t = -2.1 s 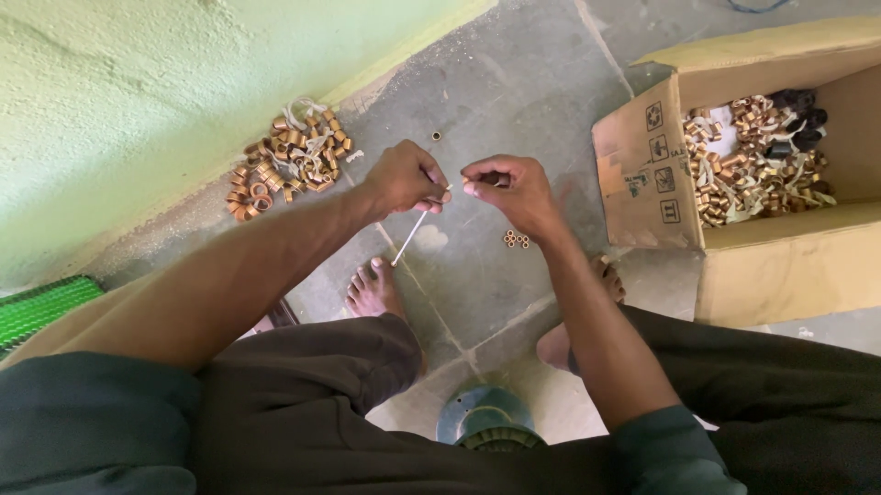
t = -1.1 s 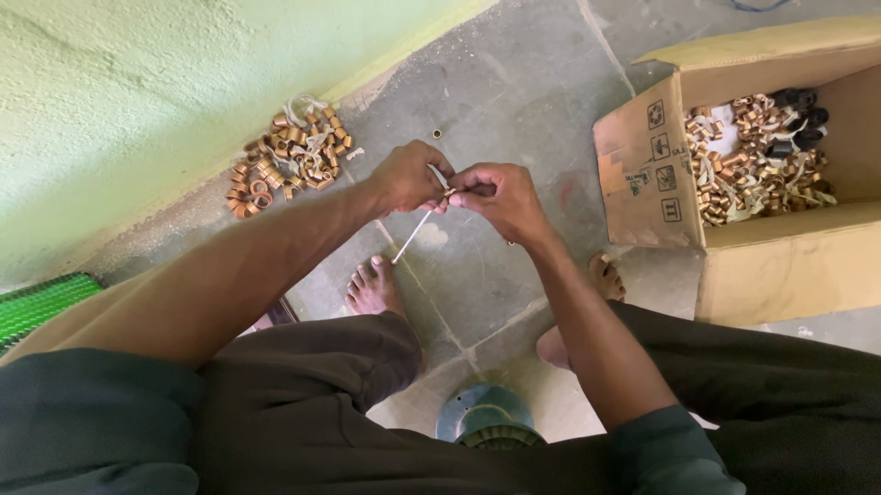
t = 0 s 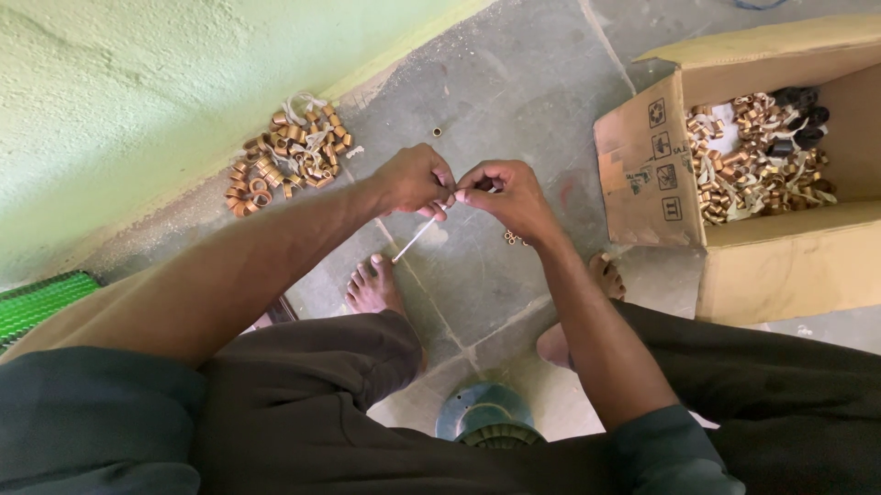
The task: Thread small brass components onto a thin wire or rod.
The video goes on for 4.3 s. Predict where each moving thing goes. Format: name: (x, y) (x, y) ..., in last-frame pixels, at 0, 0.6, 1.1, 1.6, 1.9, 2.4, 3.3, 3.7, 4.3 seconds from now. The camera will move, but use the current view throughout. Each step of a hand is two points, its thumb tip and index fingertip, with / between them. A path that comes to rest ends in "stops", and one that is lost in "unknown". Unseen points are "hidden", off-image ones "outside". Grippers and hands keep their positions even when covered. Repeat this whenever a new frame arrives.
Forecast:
small brass ring: hidden (509, 228) (477, 176) (468, 185) (463, 189) (452, 195) (450, 201) hidden hidden
small brass ring: hidden hidden hidden hidden hidden hidden hidden (506, 238) (471, 183)
right hand: (462, 197)/(461, 191) (504, 229)/(514, 225) (485, 178)/(485, 168) (471, 191)/(470, 181) (468, 195)/(467, 183) (460, 198)/(456, 186) (463, 196)/(464, 193) (503, 249)/(505, 239) (479, 191)/(476, 179)

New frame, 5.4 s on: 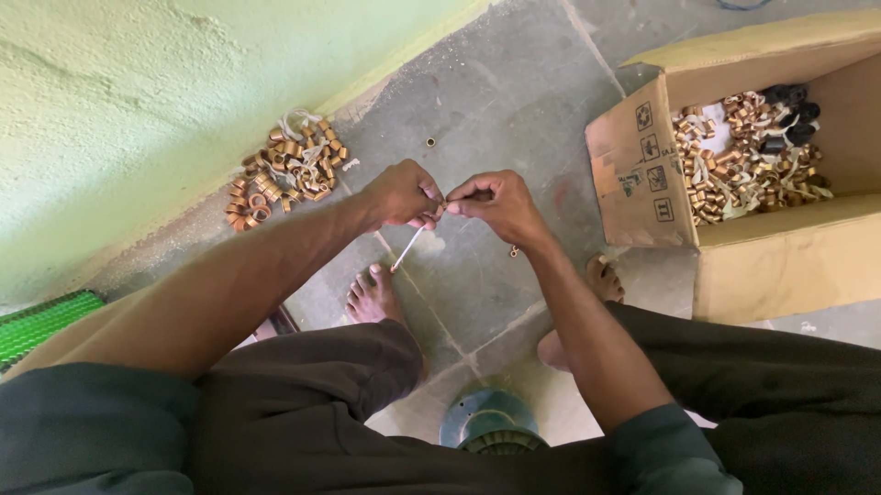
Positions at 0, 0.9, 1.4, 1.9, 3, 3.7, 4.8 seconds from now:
small brass ring: hidden hidden (518, 227) (462, 201) (396, 267) hidden hidden
small brass ring: hidden hidden hidden (524, 250) (524, 250) (525, 246) (448, 206)
right hand: (453, 208)/(450, 199) (498, 211)/(501, 205) (517, 228)/(525, 223) (466, 208)/(463, 196) (460, 204)/(460, 202) (522, 257)/(521, 242) (456, 209)/(456, 199)

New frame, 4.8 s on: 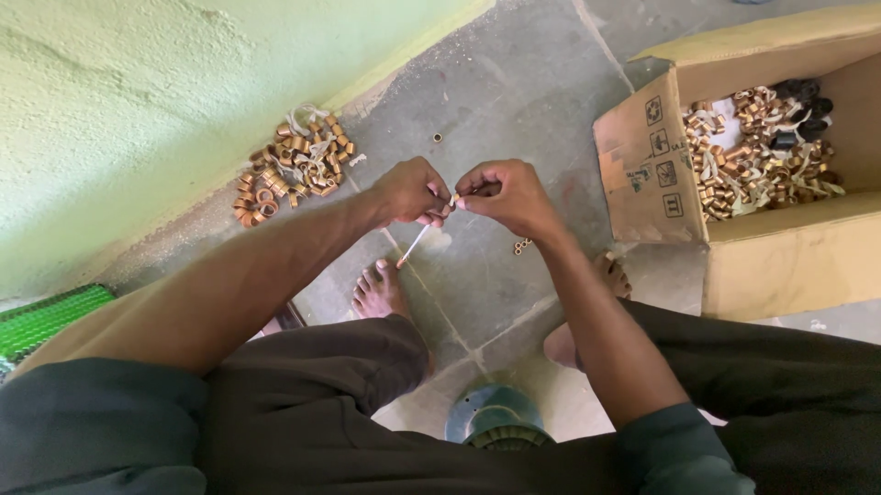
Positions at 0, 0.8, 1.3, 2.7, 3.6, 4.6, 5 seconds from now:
small brass ring: (527, 241) (527, 241) hidden (522, 239) (461, 193) (449, 203) (451, 200)
right hand: (462, 203)/(462, 193) (469, 196)/(465, 186) (461, 207)/(457, 197) (526, 243)/(518, 236) (469, 200)/(465, 188) (458, 205)/(456, 196) (461, 199)/(458, 193)

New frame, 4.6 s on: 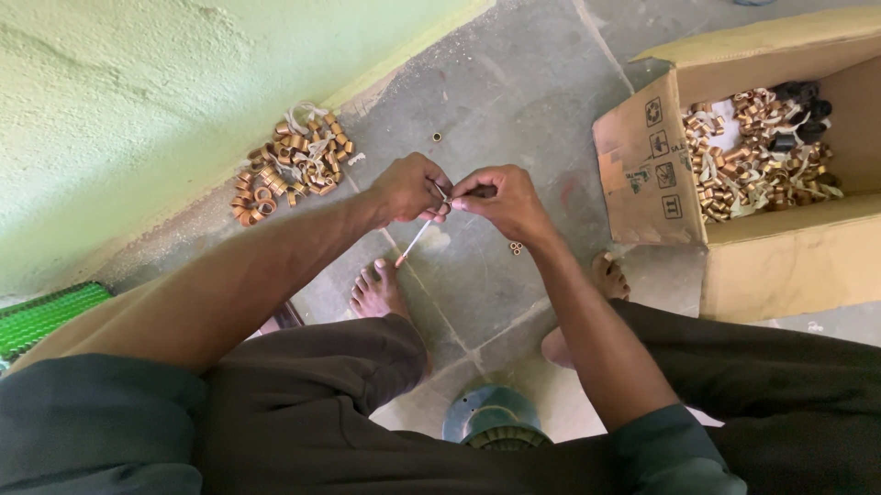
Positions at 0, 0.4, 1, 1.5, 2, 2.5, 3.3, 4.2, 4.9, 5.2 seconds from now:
small brass ring: (512, 246) (512, 246) (512, 246) (512, 246) (512, 246) (512, 246) (519, 234) (450, 196) (447, 199) (407, 258)
right hand: (459, 202)/(456, 194) (462, 196)/(459, 190) (464, 190)/(471, 178) (471, 195)/(464, 167) (463, 194)/(463, 193) (483, 168)/(486, 192) (515, 229)/(524, 229) (456, 202)/(456, 183) (461, 196)/(460, 191) (464, 201)/(462, 194)

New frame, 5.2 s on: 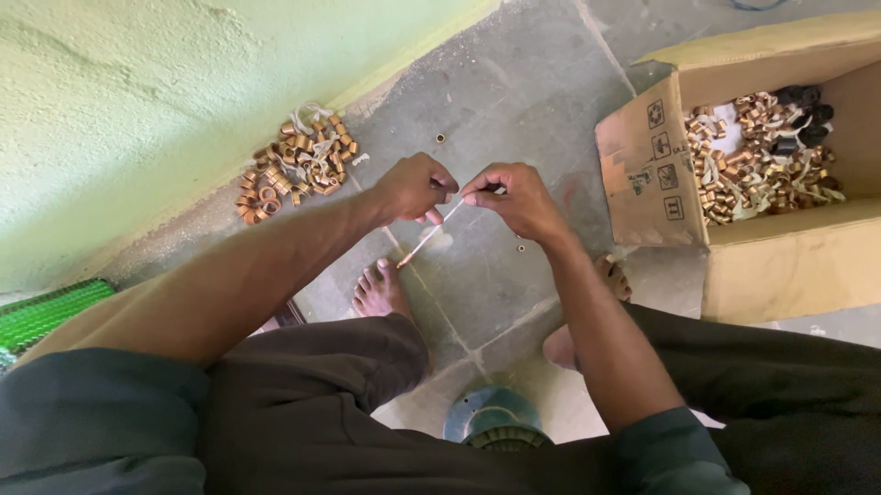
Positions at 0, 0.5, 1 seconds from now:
right hand: (468, 200)/(466, 193) (478, 195)/(474, 187) (508, 233)/(513, 228)

